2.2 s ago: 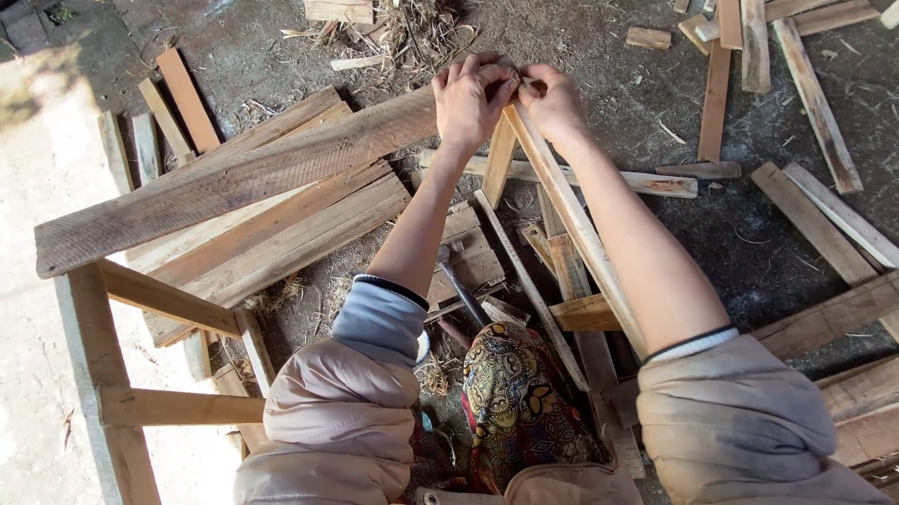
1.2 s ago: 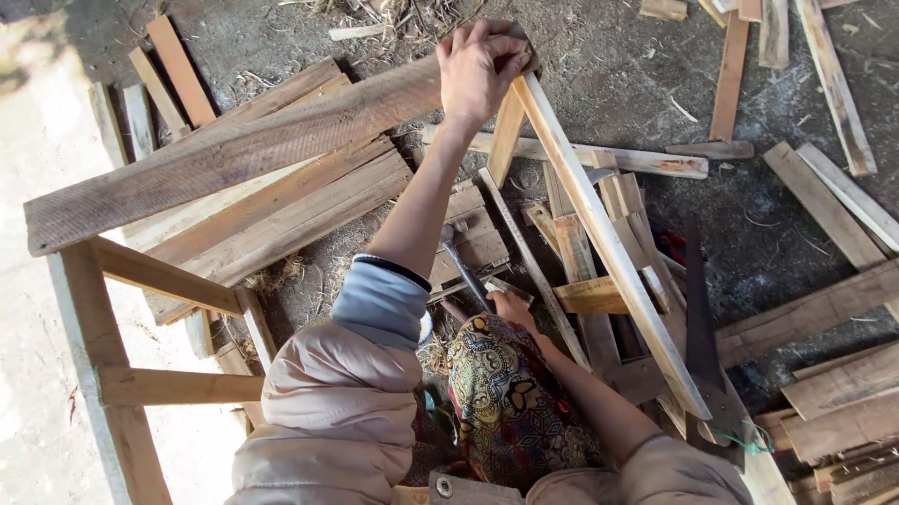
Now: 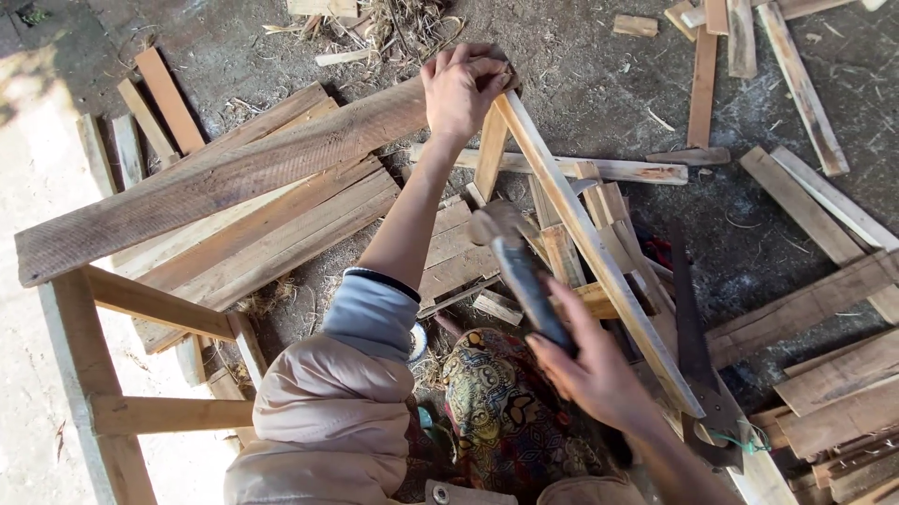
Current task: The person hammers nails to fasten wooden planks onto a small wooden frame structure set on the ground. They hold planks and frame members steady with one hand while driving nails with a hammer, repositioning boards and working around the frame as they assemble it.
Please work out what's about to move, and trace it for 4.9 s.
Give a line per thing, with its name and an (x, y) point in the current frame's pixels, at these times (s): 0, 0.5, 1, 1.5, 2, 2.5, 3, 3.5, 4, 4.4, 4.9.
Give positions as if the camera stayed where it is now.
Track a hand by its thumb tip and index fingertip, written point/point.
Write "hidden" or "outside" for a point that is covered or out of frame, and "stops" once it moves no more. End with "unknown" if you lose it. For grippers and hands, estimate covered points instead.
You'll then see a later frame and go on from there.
claw hammer with dark metal handle: (545, 317) (609, 169) (583, 116) (584, 107) (575, 125) (583, 121) (579, 123) (572, 127) (583, 133) (603, 113) (593, 122)
left hand: (509, 79)/(504, 68) (509, 80)/(508, 69) (511, 82)/(507, 70) (506, 81)/(504, 72) (507, 83)/(503, 74) (506, 83)/(501, 76) (507, 82)/(501, 77) (504, 83)/(497, 76) (504, 105)/(480, 50) stops
right hand: (532, 346)/(536, 277) (594, 185)/(604, 102) (563, 120)/(571, 43) (561, 108)/(580, 24) (553, 123)/(565, 52) (559, 114)/(568, 36) (556, 120)/(568, 38) (547, 126)/(558, 53) (558, 138)/(568, 59) (580, 112)/(603, 19) (567, 125)/(587, 35)

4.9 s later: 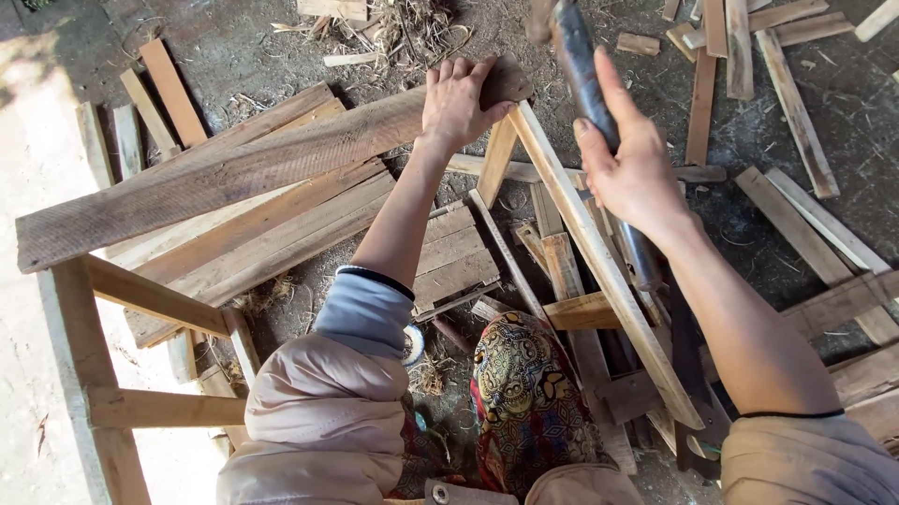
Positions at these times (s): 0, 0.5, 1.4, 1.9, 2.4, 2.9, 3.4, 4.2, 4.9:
claw hammer with dark metal handle: (601, 129) (582, 144) (592, 144) (575, 140) (603, 172) (599, 170) (581, 150) (585, 141) (590, 146)
right hand: (577, 131)/(601, 43) (565, 148)/(578, 78) (573, 149)/(594, 79) (557, 145)/(581, 68) (580, 169)/(593, 96) (581, 181)/(599, 104) (566, 155)/(572, 82) (569, 144)/(577, 66) (569, 149)/(585, 71)

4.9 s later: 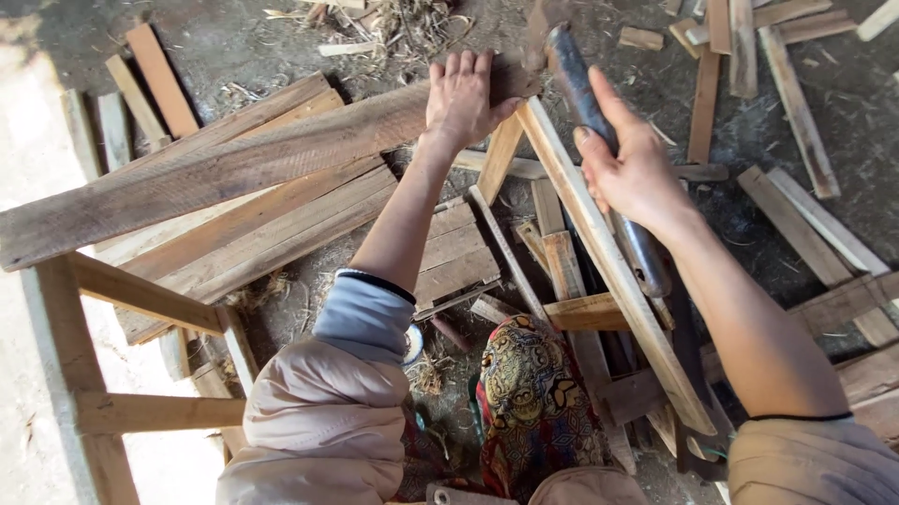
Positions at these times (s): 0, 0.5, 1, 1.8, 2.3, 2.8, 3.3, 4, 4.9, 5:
claw hammer with dark metal handle: (601, 140) (609, 140) (614, 134) (579, 144) (578, 153) (608, 133) (603, 144) (590, 141) (595, 150) (596, 151)
left hand: (518, 101)/(482, 52) (517, 100)/(481, 50) (519, 100)/(480, 49) (524, 102)/(480, 49) (515, 100)/(474, 70) (520, 104)/(480, 50) (519, 102)/(481, 47) (522, 101)/(483, 46) (515, 100)/(505, 58) (518, 101)/(507, 60)
right hand: (580, 143)/(596, 63) (588, 140)/(607, 56) (592, 129)/(620, 45) (565, 152)/(561, 73) (574, 164)/(556, 92) (587, 138)/(603, 52) (583, 141)/(604, 77) (573, 141)/(591, 72) (579, 148)/(604, 79) (582, 152)/(609, 82)

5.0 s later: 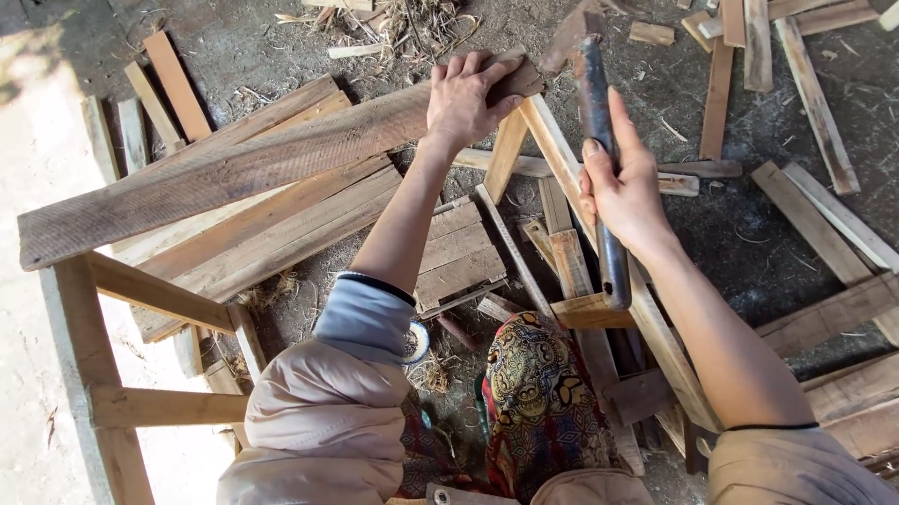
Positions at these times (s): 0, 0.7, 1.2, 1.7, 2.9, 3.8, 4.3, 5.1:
claw hammer with dark metal handle: (600, 151) (594, 172) (597, 159) (585, 158) (581, 152) (597, 131) stops
right hand: (585, 153)/(613, 82) (578, 175)/(602, 107) (581, 161)/(605, 90) (571, 160)/(592, 89) (571, 162)/(589, 84) (575, 137)/(602, 50) (574, 136)/(607, 50) (573, 130)/(608, 43)

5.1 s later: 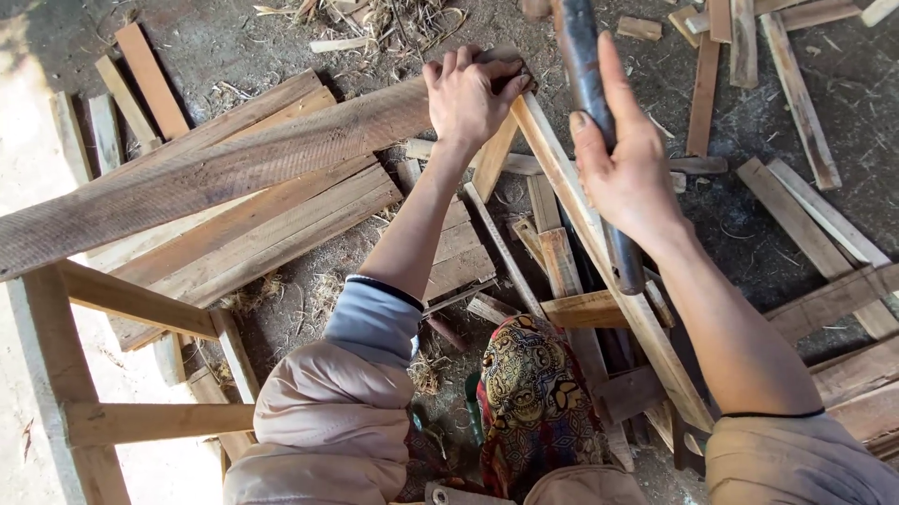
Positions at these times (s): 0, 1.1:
right hand: (573, 125)/(611, 36) (570, 139)/(599, 57)

